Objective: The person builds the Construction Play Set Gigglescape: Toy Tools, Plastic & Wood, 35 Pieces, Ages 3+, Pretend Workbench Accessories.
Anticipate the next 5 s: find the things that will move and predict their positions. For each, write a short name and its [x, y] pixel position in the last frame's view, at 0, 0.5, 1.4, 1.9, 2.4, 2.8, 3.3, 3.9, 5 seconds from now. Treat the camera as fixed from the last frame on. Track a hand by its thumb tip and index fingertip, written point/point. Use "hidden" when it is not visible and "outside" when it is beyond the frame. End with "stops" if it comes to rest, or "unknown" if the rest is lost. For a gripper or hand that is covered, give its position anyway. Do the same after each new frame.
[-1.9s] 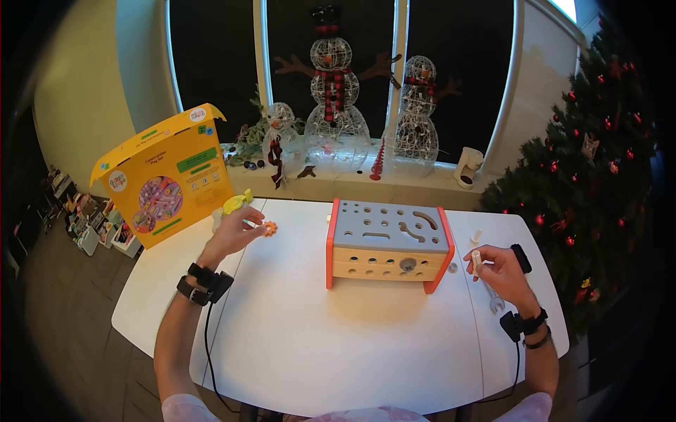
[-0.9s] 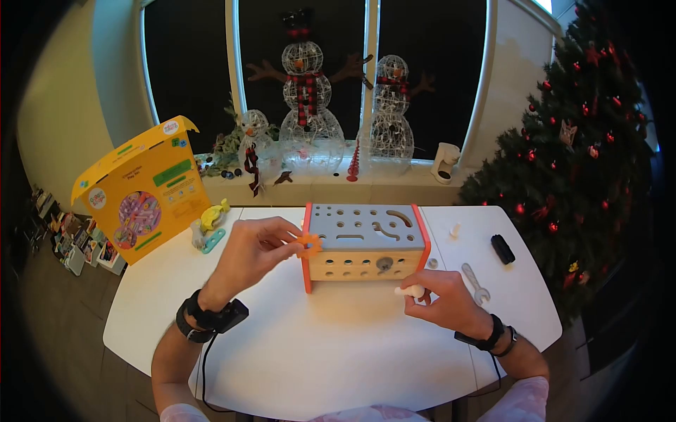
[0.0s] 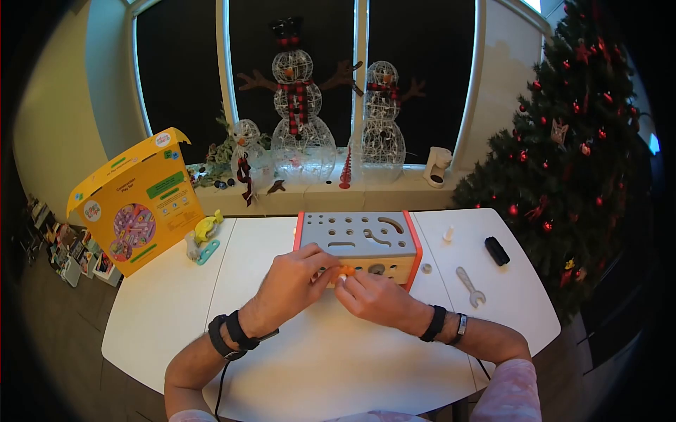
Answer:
yellow toy circular saw: [205, 230] [205, 230] [205, 230] [205, 230] [205, 230] [205, 230] [205, 230] [210, 222] [257, 163]
left hand: [332, 269]/[337, 260] [320, 260]/[328, 236] [335, 285]/[330, 237] [336, 282]/[330, 237] [333, 288]/[330, 237] [331, 288]/[331, 237] [328, 290]/[331, 237] [222, 229]/[207, 203] [268, 190]/[272, 191]
right hand: [352, 285]/[348, 282] [349, 283]/[345, 280] [352, 284]/[355, 249] unknown

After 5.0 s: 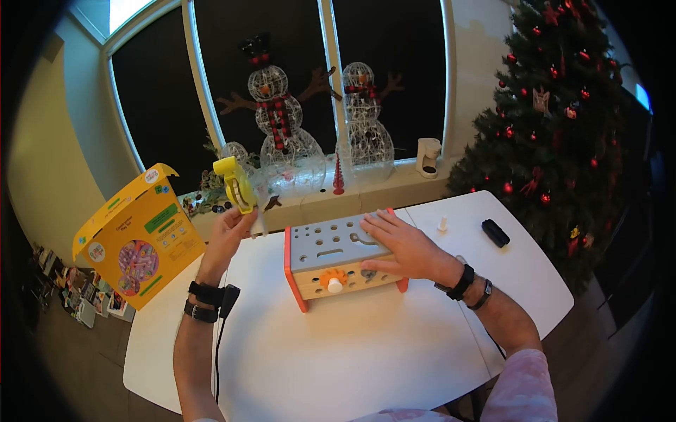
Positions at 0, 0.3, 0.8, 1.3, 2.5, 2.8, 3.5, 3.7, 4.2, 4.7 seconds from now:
white toy bolt: [443, 225] [443, 225] [443, 225] [443, 225] [437, 209] [406, 199] [384, 228] stops
yellow toy circular saw: [238, 187] [284, 201] [288, 217] stops
left hand: [253, 210]/[258, 210] [293, 216]/[295, 208] [294, 228]/[297, 215] [297, 229]/[300, 216] stops

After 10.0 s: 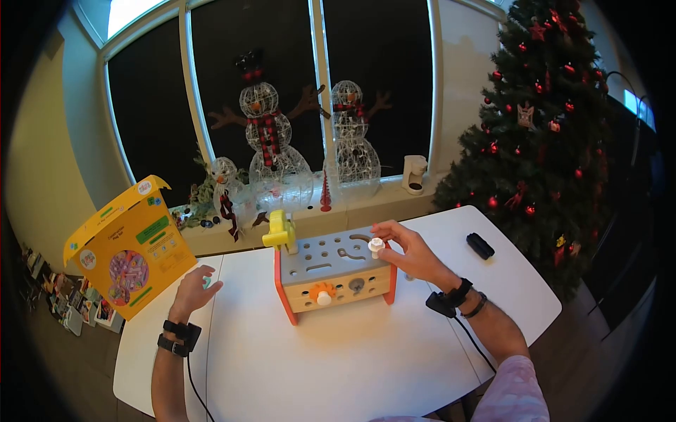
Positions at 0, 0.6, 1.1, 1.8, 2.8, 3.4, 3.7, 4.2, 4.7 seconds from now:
teal three-hole strip: [207, 282] [203, 291] [208, 285] [271, 270] [292, 271] [292, 271] [293, 272] [293, 271] [334, 284]
left hand: [220, 282]/[213, 270] [204, 302]/[197, 298] [206, 294]/[200, 285] [268, 282]/[268, 264] [287, 280]/[291, 263] [285, 280]/[290, 263] [285, 280]/[290, 262] [285, 280]/[290, 262] [280, 278]/[284, 255]
right hand: [375, 248]/[377, 238] [374, 252]/[378, 241] [371, 254]/[377, 233] [372, 269]/[373, 230] [377, 269]/[371, 229] unknown

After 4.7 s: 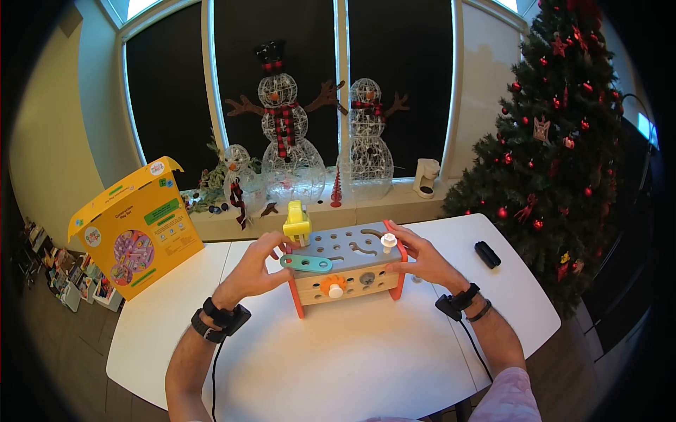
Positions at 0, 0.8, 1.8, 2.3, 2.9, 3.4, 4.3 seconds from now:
small gray toy nut: [416, 279] [416, 279] [416, 279] [416, 279] [412, 276] [405, 283] [371, 300]
left hand: [292, 269]/[298, 246] [271, 247]/[283, 240] [299, 288]/[291, 279] stops
right hand: [389, 268]/[386, 227] [398, 261]/[389, 227] [387, 244]/[379, 226] [405, 267]/[401, 258] [411, 278]/[407, 272] [403, 276]/[402, 274] [373, 306]/[373, 297]

